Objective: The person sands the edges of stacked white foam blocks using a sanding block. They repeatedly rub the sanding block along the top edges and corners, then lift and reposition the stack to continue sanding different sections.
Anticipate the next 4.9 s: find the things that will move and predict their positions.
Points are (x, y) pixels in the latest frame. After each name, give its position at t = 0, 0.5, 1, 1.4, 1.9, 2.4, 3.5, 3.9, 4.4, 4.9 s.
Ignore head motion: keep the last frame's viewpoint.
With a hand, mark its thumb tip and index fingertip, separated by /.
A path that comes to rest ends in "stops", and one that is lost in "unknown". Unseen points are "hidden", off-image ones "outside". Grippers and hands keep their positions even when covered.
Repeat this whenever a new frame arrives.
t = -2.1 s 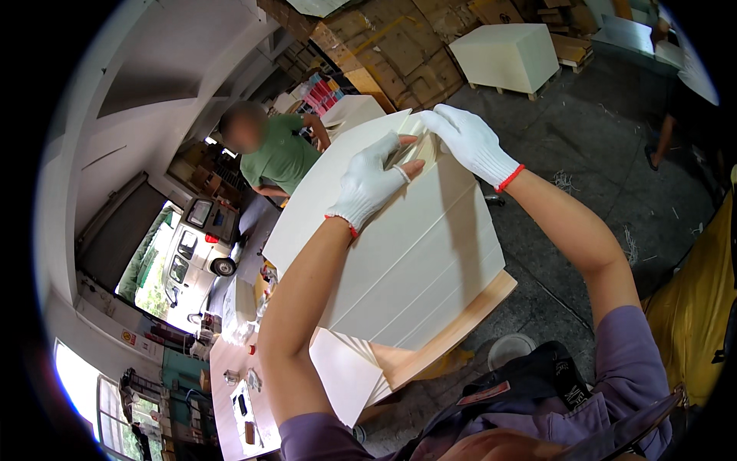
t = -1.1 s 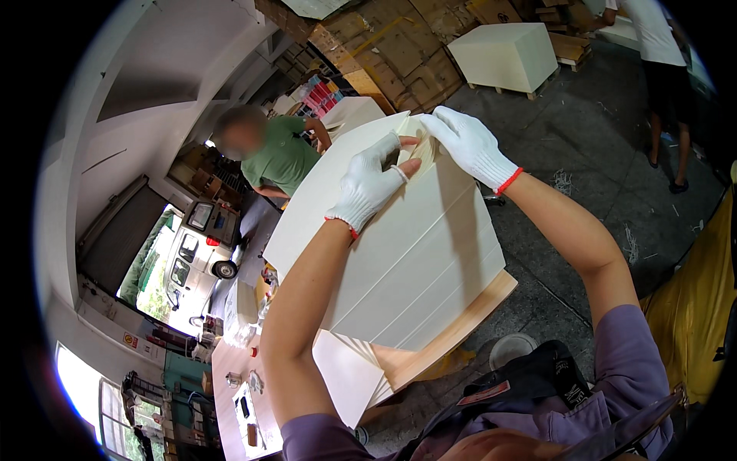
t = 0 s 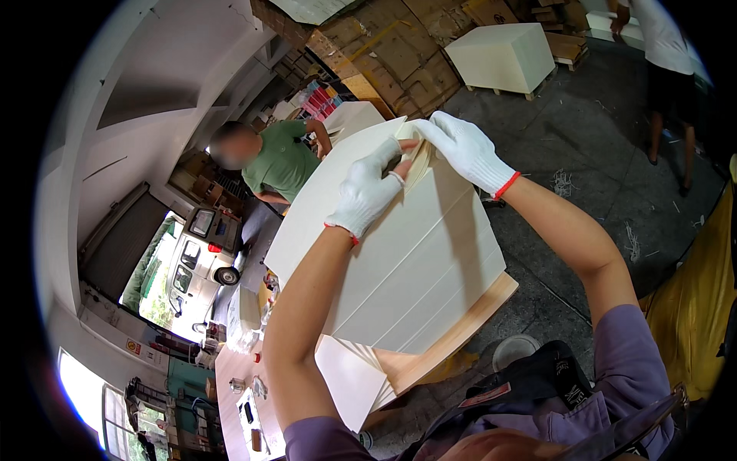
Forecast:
fanned batch of white sheets: (333, 186) (332, 185) (328, 188) (321, 197) (332, 204) (385, 247) (277, 374) (344, 374) (344, 371) (351, 375)
left hand: (408, 165)/(407, 149) (415, 172)/(410, 152) (406, 178)/(410, 141) (397, 177)/(383, 142) (391, 285)/(391, 270) (301, 318)/(341, 304) (322, 417)/(317, 410) (366, 401)/(370, 404) (360, 411)/(365, 405) (283, 317)/(275, 297)
right hand: (422, 125)/(432, 136) (422, 127)/(436, 138) (428, 107)/(438, 112) (391, 136)/(381, 142) (378, 162)/(373, 165) (510, 133)/(498, 136) (327, 391)/(329, 381) (377, 375)/(380, 374) (385, 380)/(391, 379) (435, 288)/(440, 297)

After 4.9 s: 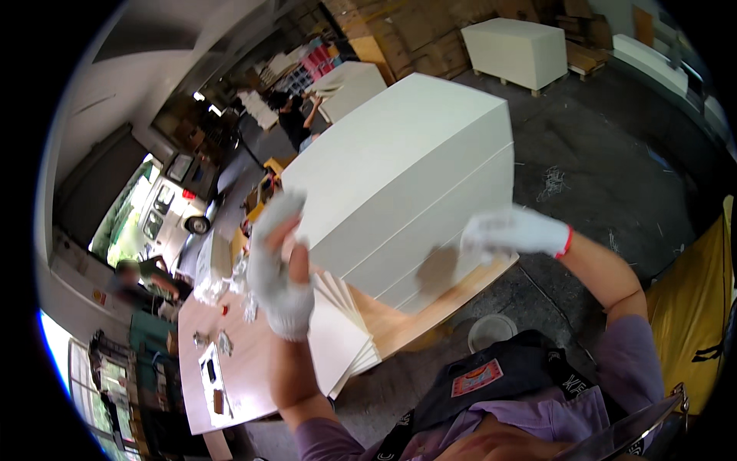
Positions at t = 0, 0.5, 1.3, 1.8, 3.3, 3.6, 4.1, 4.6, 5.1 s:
fanned batch of white sheets: (386, 150) (386, 150) (385, 117) (383, 118) (383, 118) (382, 116) (384, 116) (378, 116) (385, 115)
left hand: (300, 242)/(294, 214) (446, 118)/(442, 111) (469, 115)/(455, 92) (456, 107)/(453, 84) (456, 113)/(452, 100) (463, 117)/(454, 101) (448, 106)/(452, 75) (458, 101)/(455, 82) (470, 116)/(464, 89)
right hand: (472, 234)/(470, 246) (484, 97)/(508, 106) (484, 64)/(484, 88) (481, 66)/(490, 90) (481, 69)/(491, 92) stops

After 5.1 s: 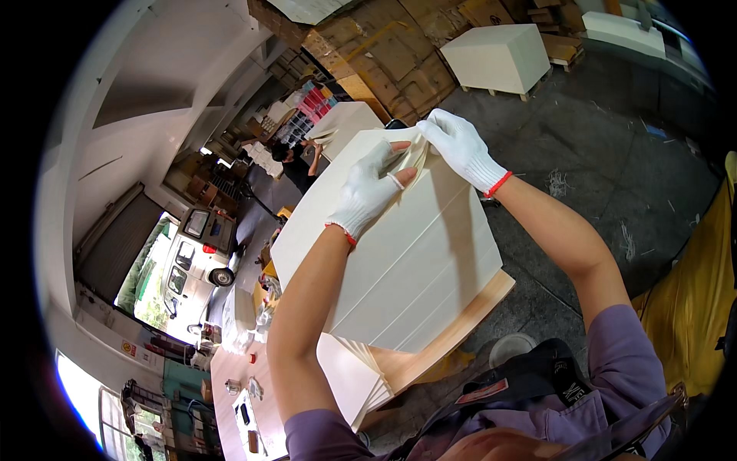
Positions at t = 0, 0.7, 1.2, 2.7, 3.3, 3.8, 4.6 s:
left hand: (413, 172)/(407, 144) (404, 168)/(406, 146) (398, 162)/(410, 150) (411, 175)/(413, 150) (404, 169)/(404, 145) (410, 168)/(404, 149) (414, 174)/(409, 156)

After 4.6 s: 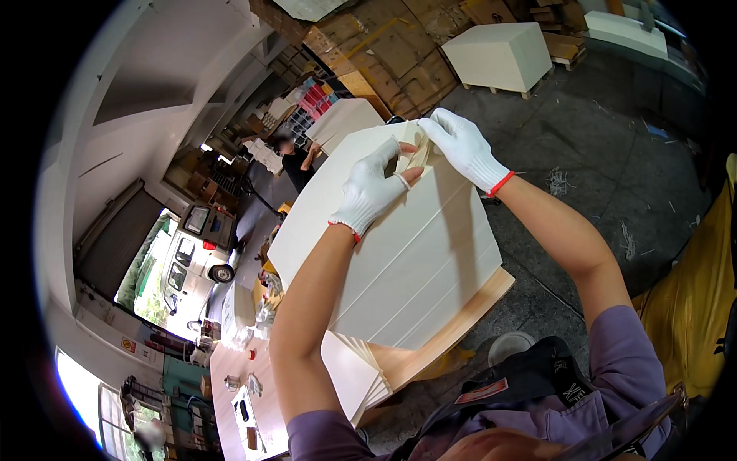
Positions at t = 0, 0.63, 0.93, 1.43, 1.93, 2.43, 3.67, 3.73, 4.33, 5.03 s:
left hand: (414, 170)/(409, 153) (394, 163)/(405, 142) (401, 159)/(411, 149) (415, 169)/(411, 151) (413, 166)/(412, 152) (411, 180)/(416, 150) (413, 170)/(407, 153) (414, 171)/(407, 154) (407, 163)/(406, 142) (405, 160)/(407, 148)
right hand: (422, 120)/(436, 136) (430, 146)/(449, 141) (416, 126)/(436, 136) (423, 121)/(437, 136) stops

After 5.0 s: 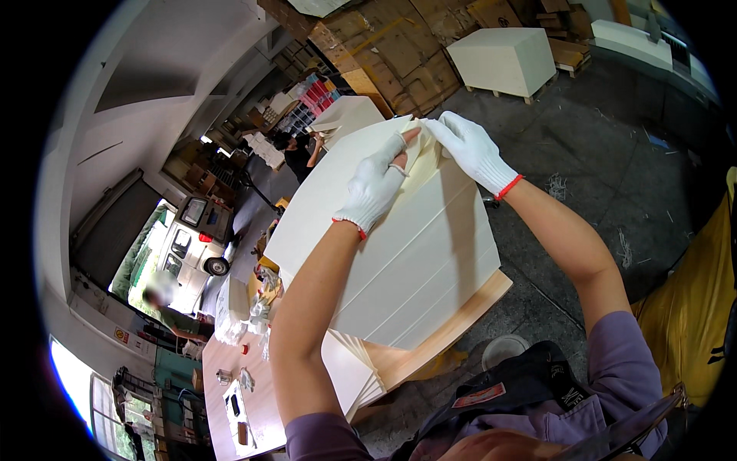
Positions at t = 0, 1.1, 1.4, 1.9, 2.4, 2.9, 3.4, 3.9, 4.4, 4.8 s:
fanned batch of white sheets: (335, 181) (336, 180) (337, 180) (324, 194) (334, 203) (396, 264) (393, 261) (328, 317) (283, 365) (325, 370)
left hand: (410, 157)/(413, 146) (425, 172)/(417, 153) (417, 175)/(423, 145) (408, 179)/(409, 150) (392, 280)/(391, 262) (297, 306)/(343, 286) (339, 317)/(368, 307) (328, 375)/(332, 361) (328, 403)/(325, 399) (353, 395)/(356, 393)
right hand: (430, 120)/(445, 139) (431, 122)/(445, 139) (430, 121)/(445, 135) (406, 132)/(401, 139) (395, 163)/(389, 158) (557, 144)/(540, 138) (550, 141)/(533, 143) (422, 198)/(403, 188) (336, 377)/(348, 372) (363, 369)/(370, 371)

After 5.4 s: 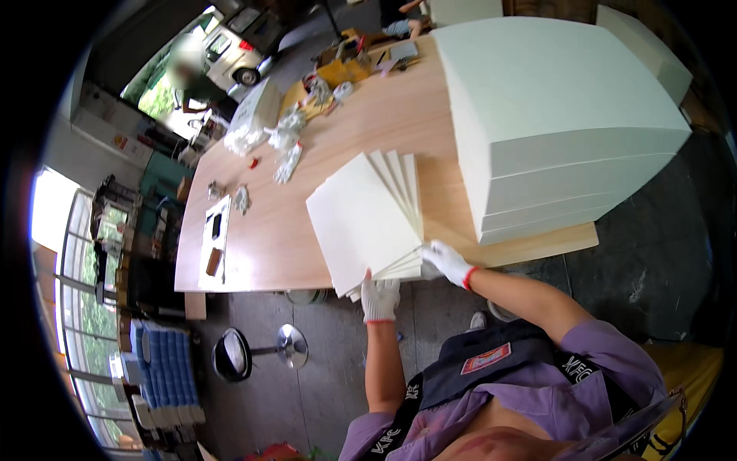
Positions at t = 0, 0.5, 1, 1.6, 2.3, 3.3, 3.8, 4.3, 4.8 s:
fanned batch of white sheets: (363, 219) (396, 232) stops
thin batch of white sheets: (553, 81) (553, 81) (553, 81) (553, 81) (553, 81) (538, 44) (539, 42) (534, 41) (533, 40)
left hand: (367, 270)/(375, 262) (417, 204)/(383, 155) (477, 151)/(465, 100) (545, 7)/outside (604, 41)/(596, 25) (657, 95)/(657, 75) (667, 101)/(663, 72) (660, 106)/(656, 84) (656, 93)/(655, 81)
right hand: (421, 251)/(424, 256) (598, 250)/(593, 258) (682, 135)/(688, 135) (684, 137)/(689, 138) (683, 128)/(682, 141) (695, 84)/(676, 89) (692, 83)/(675, 92) stops

